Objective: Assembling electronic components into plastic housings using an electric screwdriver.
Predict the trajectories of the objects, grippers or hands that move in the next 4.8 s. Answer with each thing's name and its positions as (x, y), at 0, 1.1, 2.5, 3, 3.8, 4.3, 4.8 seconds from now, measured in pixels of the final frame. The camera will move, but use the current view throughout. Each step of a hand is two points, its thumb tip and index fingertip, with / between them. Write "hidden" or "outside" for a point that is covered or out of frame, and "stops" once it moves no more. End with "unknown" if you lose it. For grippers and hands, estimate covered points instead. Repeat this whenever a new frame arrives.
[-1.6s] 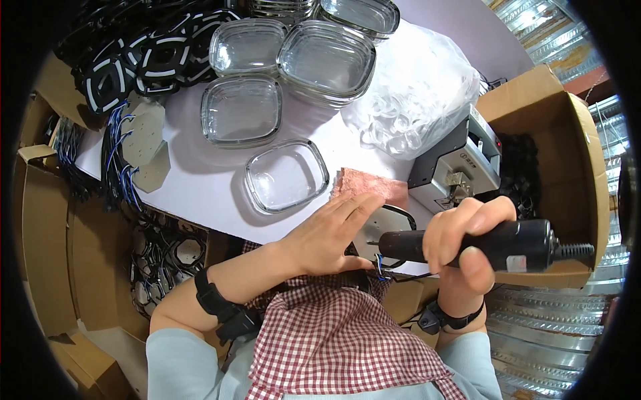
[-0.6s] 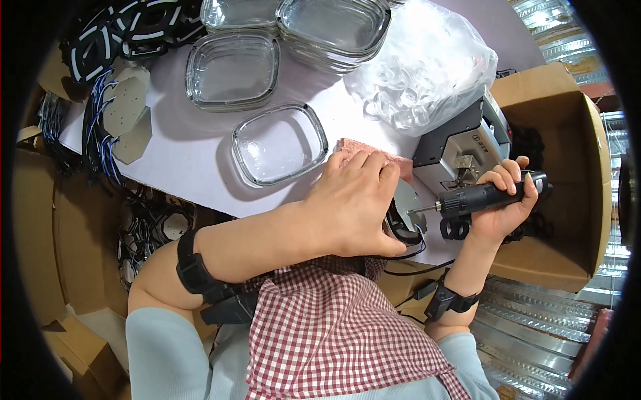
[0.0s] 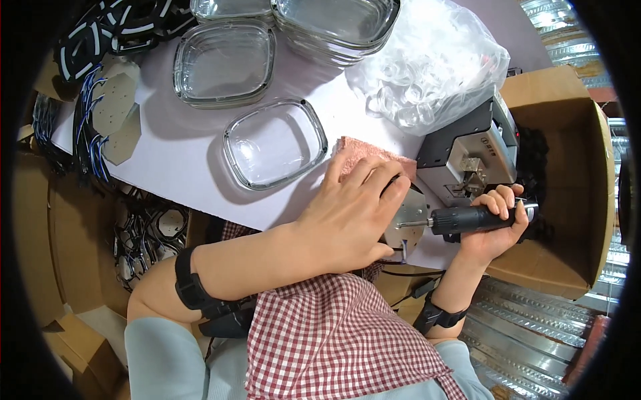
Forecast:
black electric screwdriver: (479, 217) (501, 251) (486, 260) (486, 271) (491, 268) (494, 255) (502, 259)
right hand: (524, 206)/(522, 188) (550, 258)/(555, 236) (535, 287)/(554, 252) (528, 309)/(550, 273) (530, 301)/(550, 265) (500, 281)/(523, 235) (524, 287)/(542, 242)

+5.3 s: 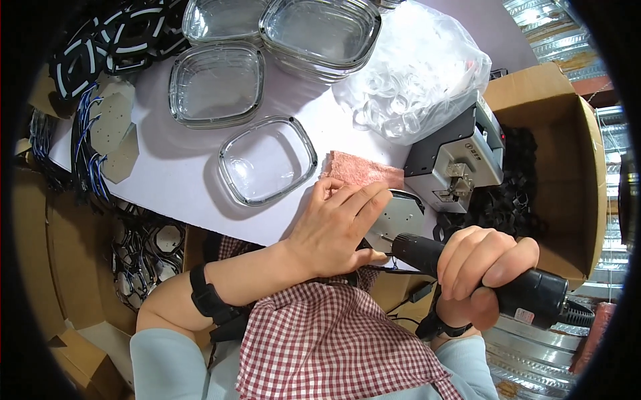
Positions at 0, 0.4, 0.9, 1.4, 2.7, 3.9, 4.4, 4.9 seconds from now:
black electric screwdriver: (476, 271) (506, 261) (510, 242) (514, 228) (527, 206) (533, 269) (527, 250) (527, 236)
left hand: (385, 259)/(388, 194) (379, 258)/(389, 191) (374, 257)/(389, 189) (373, 257)/(391, 189) (373, 252)/(390, 186) (369, 262)/(378, 180) (373, 252)/(398, 203) (376, 251)/(398, 203)
right hand: (471, 302)/(499, 273) (543, 288)/(560, 247) (539, 257)/(548, 221) (503, 248)/(521, 215) (517, 214)/(513, 176) (540, 280)/(543, 254) (535, 258)/(535, 233) (521, 254)/(519, 222)

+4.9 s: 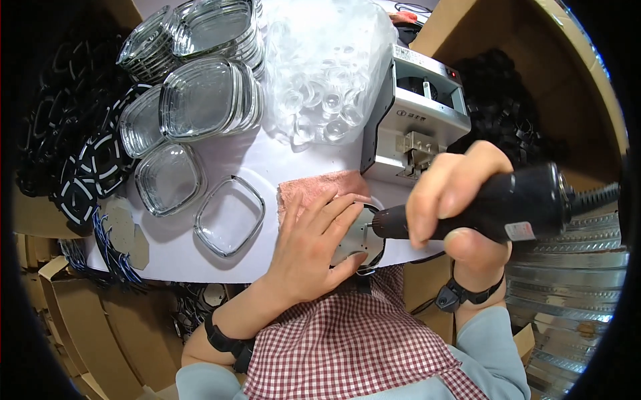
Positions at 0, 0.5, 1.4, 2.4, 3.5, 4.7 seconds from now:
black electric screwdriver: (471, 211) (461, 200) (449, 187) (528, 220) (501, 223) (420, 201)
lamp housing assembly with metal back plate and wires: (352, 238) (351, 236) (353, 238) (346, 233) (325, 211) (190, 330)
left hand: (357, 258)/(358, 205) (360, 255)/(359, 201) (359, 255)/(358, 202) (338, 275)/(353, 262) (283, 204)/(280, 200) (186, 333)/(183, 336)
right hand: (454, 246)/(459, 192) (431, 222)/(440, 196) (399, 214)/(409, 200) (542, 213)/(538, 186) (515, 214)/(509, 193) (449, 170)/(439, 147)

